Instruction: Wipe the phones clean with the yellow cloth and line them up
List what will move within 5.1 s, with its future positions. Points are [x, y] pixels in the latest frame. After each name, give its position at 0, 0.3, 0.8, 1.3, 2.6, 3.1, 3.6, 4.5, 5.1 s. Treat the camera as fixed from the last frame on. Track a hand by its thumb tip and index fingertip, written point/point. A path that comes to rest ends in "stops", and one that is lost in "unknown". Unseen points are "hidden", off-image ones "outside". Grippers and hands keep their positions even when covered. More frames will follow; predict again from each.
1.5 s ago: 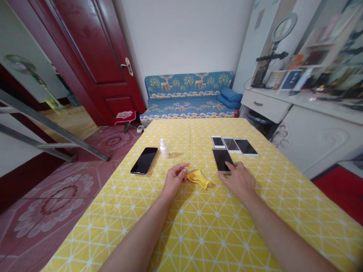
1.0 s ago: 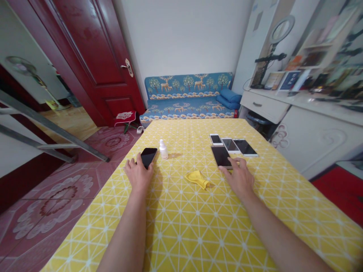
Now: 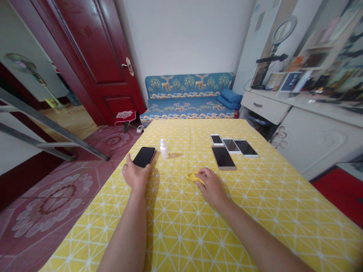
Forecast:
yellow cloth: [194, 178] [194, 177] [203, 171] [208, 166] [195, 157] [188, 156] [174, 194] [188, 159] [210, 154]
black phone: [143, 158] [136, 147] [182, 159] [182, 165] [188, 172] [187, 177] [188, 167] [188, 178] [188, 168]
left hand: [149, 163]/[128, 155] [150, 154]/[132, 150] [182, 167]/[181, 162] [175, 160]/[189, 161] [182, 166]/[196, 169] [181, 166]/[197, 173] [178, 164]/[192, 180] [185, 171]/[194, 173] [181, 168]/[192, 169]
right hand: [198, 181]/[193, 177] [199, 181]/[194, 177] [205, 171]/[202, 170] [211, 165]/[209, 162] [200, 162]/[193, 155] [194, 161]/[184, 155] [186, 198]/[173, 197] [196, 161]/[186, 163] [210, 156]/[207, 152]

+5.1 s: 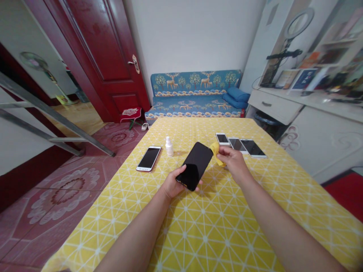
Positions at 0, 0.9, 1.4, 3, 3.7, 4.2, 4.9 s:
yellow cloth: [216, 153] [206, 167] [209, 167] [183, 172] [201, 159] [186, 178] [195, 175]
black phone: [195, 166] [193, 167] [187, 158] hidden [189, 176] [178, 166] [186, 162]
left hand: [186, 166]/[198, 168] [188, 163]/[191, 169] [186, 162]/[183, 165] unknown
right hand: [217, 155]/[213, 151] [206, 170]/[204, 165] [208, 167]/[210, 163] [187, 182]/[178, 173] [207, 167]/[199, 157] [194, 183]/[186, 180] [198, 175]/[193, 167]

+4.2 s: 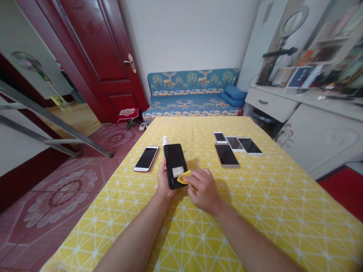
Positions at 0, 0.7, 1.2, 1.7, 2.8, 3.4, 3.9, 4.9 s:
yellow cloth: [184, 178] [192, 173] [197, 171] stops
black phone: [176, 165] [184, 161] [240, 156] hidden hidden [242, 158] [240, 156] [243, 156]
medium white phone: [235, 143] [235, 143] [235, 143] [235, 143] hidden [230, 136] stops
large white phone: [250, 146] [250, 146] [250, 146] [250, 146] hidden [248, 141] [248, 141] [246, 139]
left hand: [166, 157]/[181, 157] [183, 162]/[175, 148] [187, 164]/[188, 156] [187, 164]/[189, 157] [189, 165]/[190, 160] stops
right hand: [192, 182]/[184, 179] [196, 174]/[190, 166] [247, 164]/[248, 168] unknown

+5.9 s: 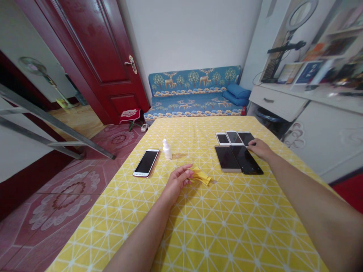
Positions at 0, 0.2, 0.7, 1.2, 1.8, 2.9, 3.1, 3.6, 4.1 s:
yellow cloth: [201, 176] [201, 176] [201, 176] [201, 176] [194, 175] [205, 173] [208, 173] [211, 169] [183, 185]
white phone in a red case: [146, 162] [146, 162] [146, 162] [150, 159] [149, 160] [167, 155] [185, 166] [190, 167] [190, 164]
left hand: [192, 171]/[192, 166] [192, 171]/[192, 165] [181, 167]/[182, 162] [149, 162]/[148, 156] [153, 166]/[141, 159] [172, 165]/[168, 160] [186, 171]/[185, 167] [183, 166]/[197, 169] [179, 166]/[192, 171]

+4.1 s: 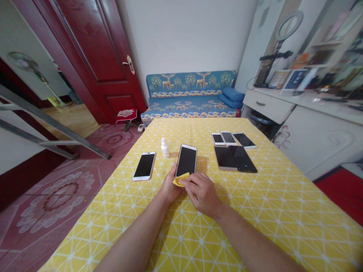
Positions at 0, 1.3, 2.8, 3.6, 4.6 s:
yellow cloth: [181, 180] [197, 159] [216, 157] [192, 171] [193, 174]
white phone in a red case: [187, 162] [195, 177] [196, 174] [187, 161] [187, 160]
left hand: [177, 164]/[189, 167] [189, 170]/[200, 175] [185, 170]/[200, 175] [180, 163]/[189, 164] [186, 167]/[189, 161]
right hand: [188, 186]/[180, 181] [202, 168]/[193, 158] [219, 161]/[214, 158] [196, 176]/[190, 170] [198, 182]/[190, 173]

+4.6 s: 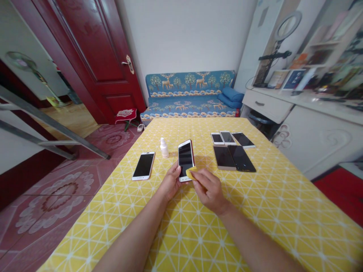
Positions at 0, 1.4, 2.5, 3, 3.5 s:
yellow cloth: [191, 173] [209, 161] [174, 187] [188, 179] [207, 167]
white phone in a red case: [186, 159] [192, 175] [181, 167] [185, 171] [181, 165]
left hand: [184, 167]/[188, 161] [191, 179]/[203, 181] [173, 161]/[190, 170] [177, 164]/[189, 166] [173, 162]/[190, 164]
right hand: [197, 181]/[189, 172] [214, 161]/[210, 162] [183, 193]/[174, 191] [194, 184]/[188, 183] [206, 165]/[203, 162]

